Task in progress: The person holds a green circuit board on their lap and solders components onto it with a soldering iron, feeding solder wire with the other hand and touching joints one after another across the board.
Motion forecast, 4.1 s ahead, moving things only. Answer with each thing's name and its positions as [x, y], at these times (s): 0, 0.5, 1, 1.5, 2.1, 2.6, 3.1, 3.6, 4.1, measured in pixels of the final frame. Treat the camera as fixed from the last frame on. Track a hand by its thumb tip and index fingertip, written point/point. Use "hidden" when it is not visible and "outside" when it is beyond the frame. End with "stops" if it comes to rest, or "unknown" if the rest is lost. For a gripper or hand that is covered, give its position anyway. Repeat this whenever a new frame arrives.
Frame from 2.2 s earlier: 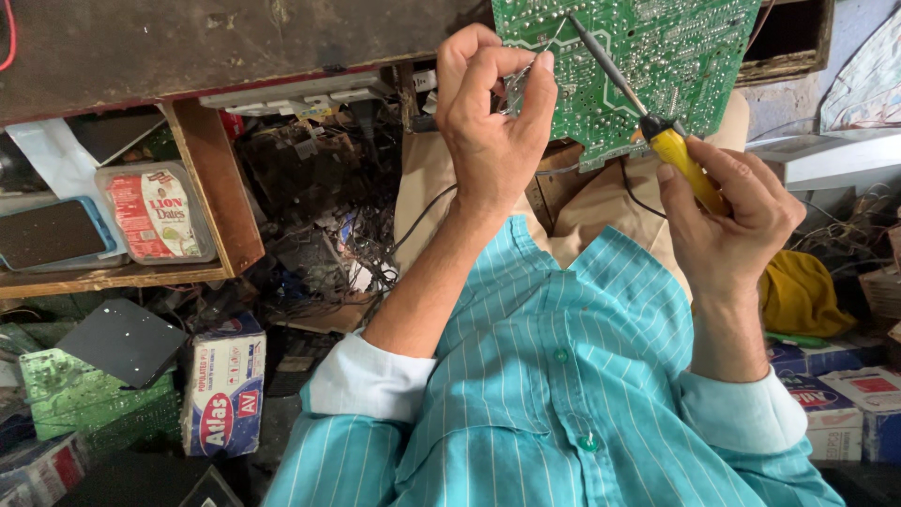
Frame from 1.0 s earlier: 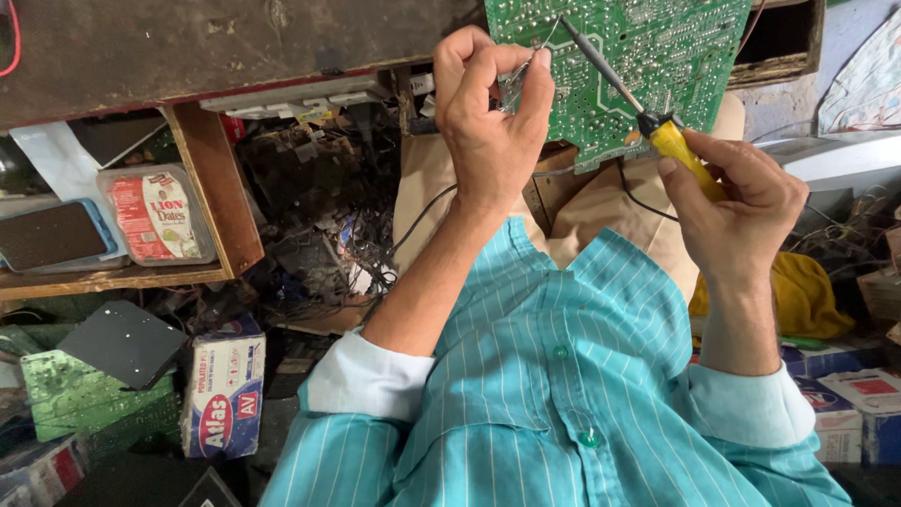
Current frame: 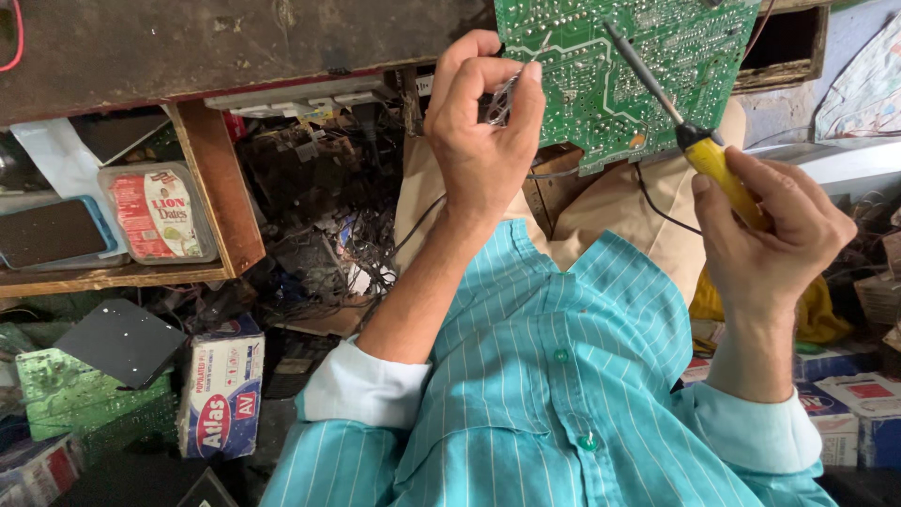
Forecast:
yellow-handled soldering iron: [700, 146] [680, 143] [670, 141] [667, 141] [668, 137] [688, 143] [673, 142] [665, 144] [662, 145]
bundle of solder wire: [505, 94] [522, 80] stops
left hand: [534, 72]/[516, 75] [557, 59]/[538, 59] [557, 61]/[540, 59] stops
right hand: [711, 181]/[736, 158] [687, 171]/[715, 146] [676, 168]/[696, 146] [675, 167]/[690, 151] [676, 164]/[694, 144] [695, 168]/[721, 152] [681, 172]/[703, 150] [670, 172]/[690, 156] [668, 176]/[687, 155]

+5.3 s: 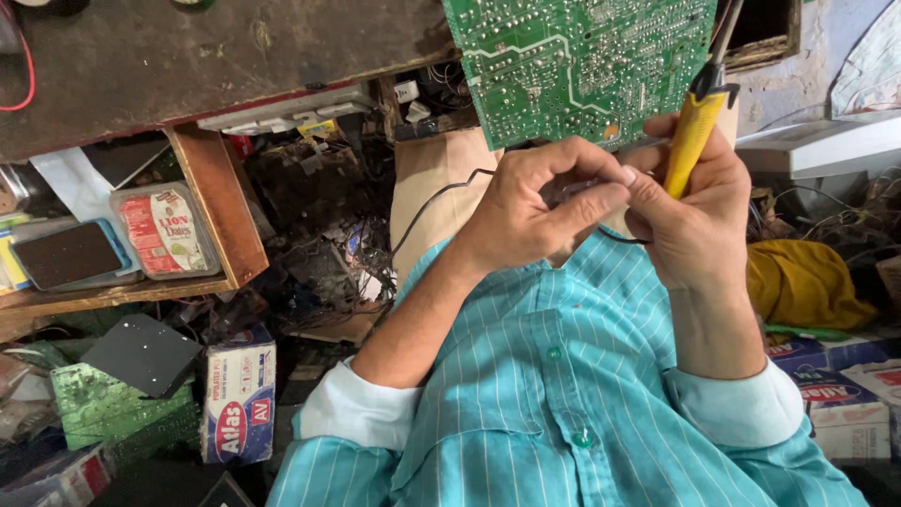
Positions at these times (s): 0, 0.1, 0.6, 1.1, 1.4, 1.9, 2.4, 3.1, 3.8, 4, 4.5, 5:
yellow-handled soldering iron: [703, 101] [697, 107] [752, 90] [701, 126] [665, 132] [654, 130] [661, 126] [660, 124] [693, 126] [676, 131] [665, 130] [711, 126]
bundle of solder wire: [567, 192] [566, 191] [581, 169] [478, 76] [501, 64] [497, 67] [502, 66] [505, 66] [500, 66] [515, 63] [514, 61] [477, 74]
left hand: [626, 192]/[609, 185] [629, 208]/[590, 210] [609, 183]/[605, 164] [502, 70]/[487, 60] [523, 51]/[510, 40] [520, 52]/[507, 40] [525, 51]/[513, 40] [526, 53]/[514, 42] [526, 51]/[511, 40] [543, 50]/[525, 37] [541, 49]/[525, 33] [504, 61]/[487, 50]
right hand: [628, 168]/[654, 123] [622, 174]/[648, 129] [647, 158]/[688, 124] [694, 158]/[730, 130] [671, 160]/[696, 133] [662, 162]/[685, 134] [671, 156]/[689, 130] [667, 150]/[682, 127] [695, 155]/[719, 129] [682, 159]/[708, 137] [672, 160]/[692, 135] [711, 156]/[740, 130]

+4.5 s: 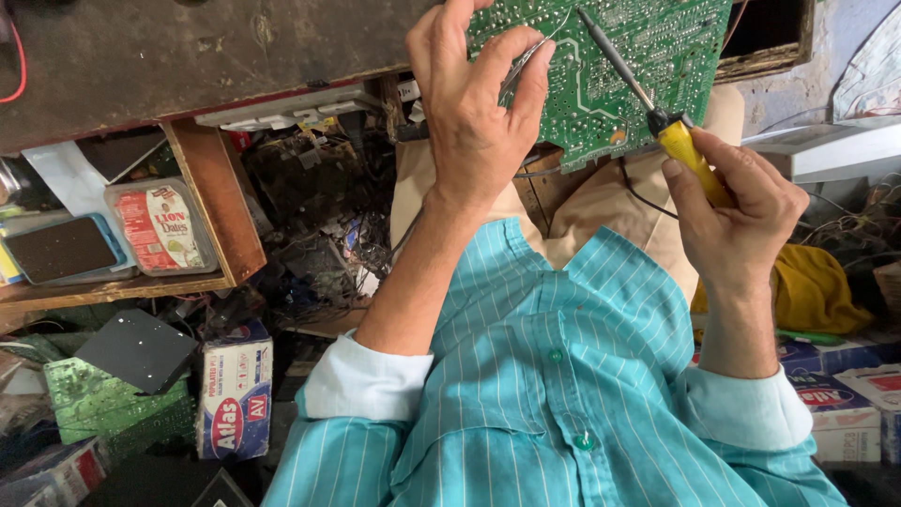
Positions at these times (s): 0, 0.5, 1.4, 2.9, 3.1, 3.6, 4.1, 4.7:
yellow-handled soldering iron: [670, 134] [717, 132] [674, 147] [651, 128] stops
bundle of solder wire: [521, 62] [483, 75] [446, 83] [482, 69] [480, 71] [481, 70] [471, 73] [467, 75]
left hand: [548, 50]/[533, 34] [510, 63]/[493, 51] [474, 68]/[473, 66] [511, 43]/[495, 38] [509, 43]/[492, 39] [510, 44]/[494, 40] [498, 45]/[481, 36] [495, 48]/[478, 34]
right hand: [676, 164]/[698, 140] [716, 162]/[746, 136] [677, 175]/[701, 155] [656, 156]/[681, 130] [657, 153]/[682, 127] [655, 156]/[675, 132] stops

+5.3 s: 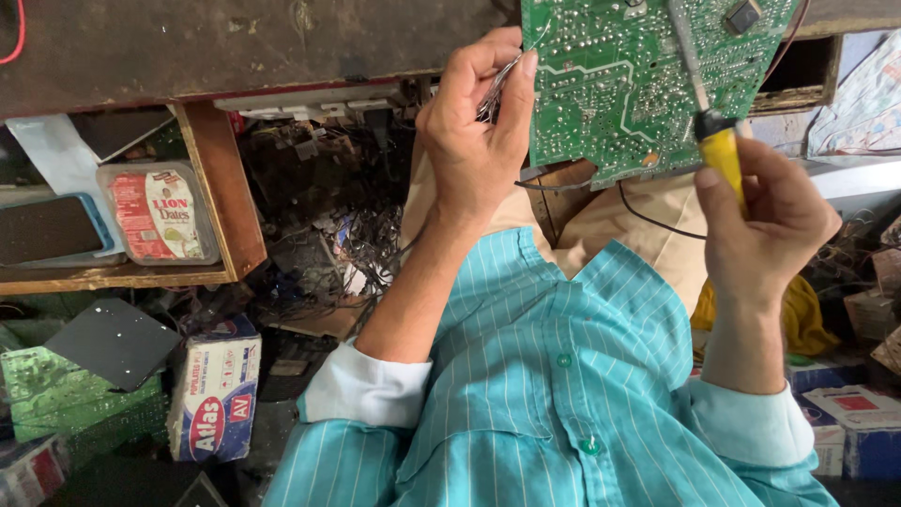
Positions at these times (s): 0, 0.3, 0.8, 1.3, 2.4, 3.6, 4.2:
yellow-handled soldering iron: [715, 141] [780, 94] [780, 55] [766, 65] [777, 93] [791, 111] [777, 111]
bundle of solder wire: [497, 89] [549, 111] [598, 140] [621, 121] [622, 122] [617, 125] [633, 129]
left hand: [527, 61]/[513, 50] [578, 112]/[580, 99] [587, 121]/[589, 106] [597, 127]/[600, 96] [603, 134]/[600, 115] [608, 147]/[601, 129] [625, 158]/[625, 137]
right hand: [704, 167]/[728, 143] [680, 150]/[722, 127] [654, 122]/[711, 94] [659, 137]/[703, 91] [646, 142]/[701, 119] [644, 150]/[718, 127] [636, 142]/[704, 125]

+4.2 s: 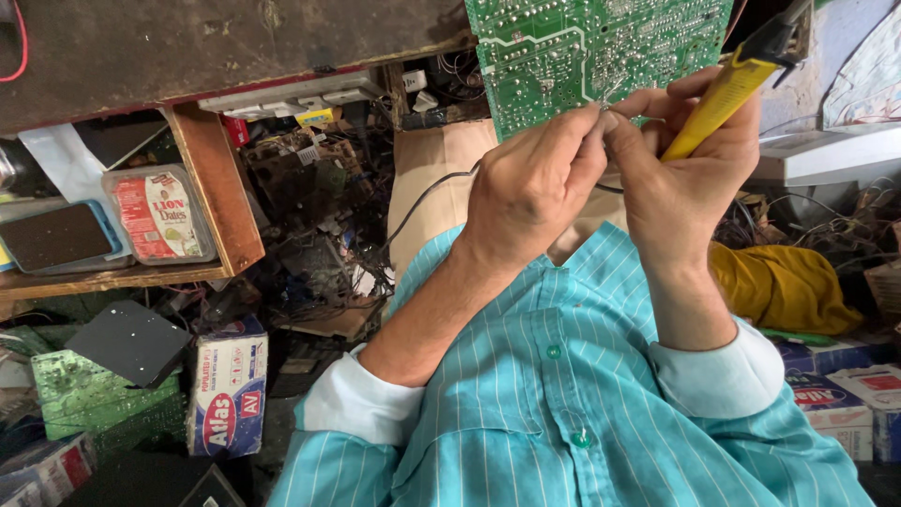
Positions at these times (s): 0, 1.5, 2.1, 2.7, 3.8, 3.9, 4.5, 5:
yellow-handled soldering iron: [749, 70] [733, 66] [724, 75] [735, 70] [723, 97] [698, 120] [638, 138] [637, 135]
bundle of solder wire: [604, 101] [564, 91] [553, 139] [472, 119] [478, 49] [482, 45] [492, 38] [495, 39]
left hand: [596, 131]/[593, 108] [564, 108]/[554, 99] [610, 135]/[596, 140] [518, 90]/[533, 100] [471, 61]/[471, 52] [477, 62]/[476, 49] [488, 51]/[482, 48] [494, 51]/[486, 49]
right hand: [612, 116]/[676, 91] [615, 143]/[667, 113] [613, 147]/[664, 111] [629, 131]/[675, 108] [708, 149]/[757, 116] [690, 155]/[731, 132] [645, 170]/[667, 149] [645, 167]/[664, 144]

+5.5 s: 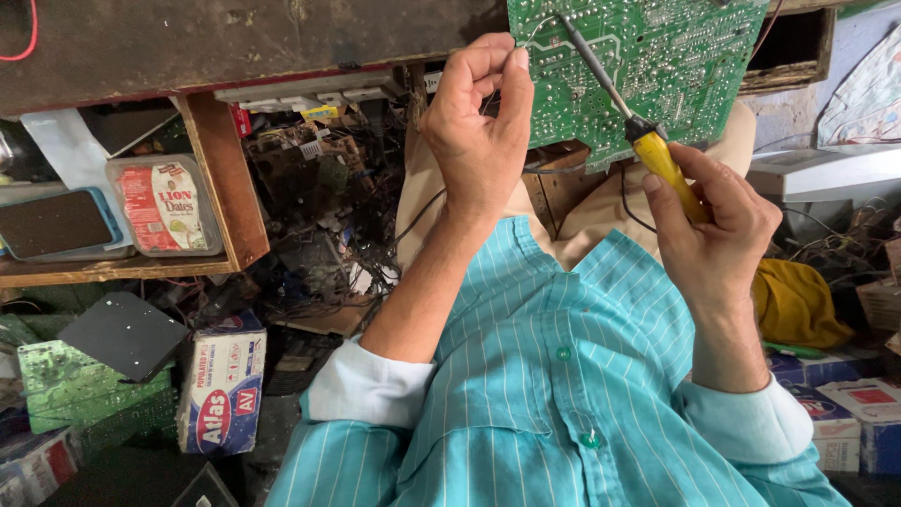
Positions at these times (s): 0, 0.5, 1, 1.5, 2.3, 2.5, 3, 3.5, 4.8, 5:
yellow-handled soldering iron: [648, 144] [646, 143] [642, 144] [657, 146] [641, 143] [644, 145] [749, 126] [706, 153] [654, 142] [653, 142]
bundle of solder wire: [522, 46] [523, 45] [520, 43] [520, 43] [510, 40] [509, 39] [502, 24] [506, 20] [520, 41] [520, 40]
left hand: [521, 59]/[511, 50] [521, 58]/[511, 50] [519, 57]/[509, 58] [518, 56]/[508, 53] [507, 59]/[499, 54] [505, 57]/[497, 51] [491, 39]/[489, 44] [496, 41]/[490, 47] [515, 56]/[503, 59] [514, 55]/[504, 59]
right hand: [655, 177]/[677, 154] [652, 177]/[676, 152] [650, 177]/[670, 153] [663, 179]/[688, 158] [648, 177]/[667, 151] [656, 178]/[678, 151] [742, 162]/[773, 136] [709, 187]/[746, 152] [663, 176]/[686, 152] [660, 174]/[684, 152]

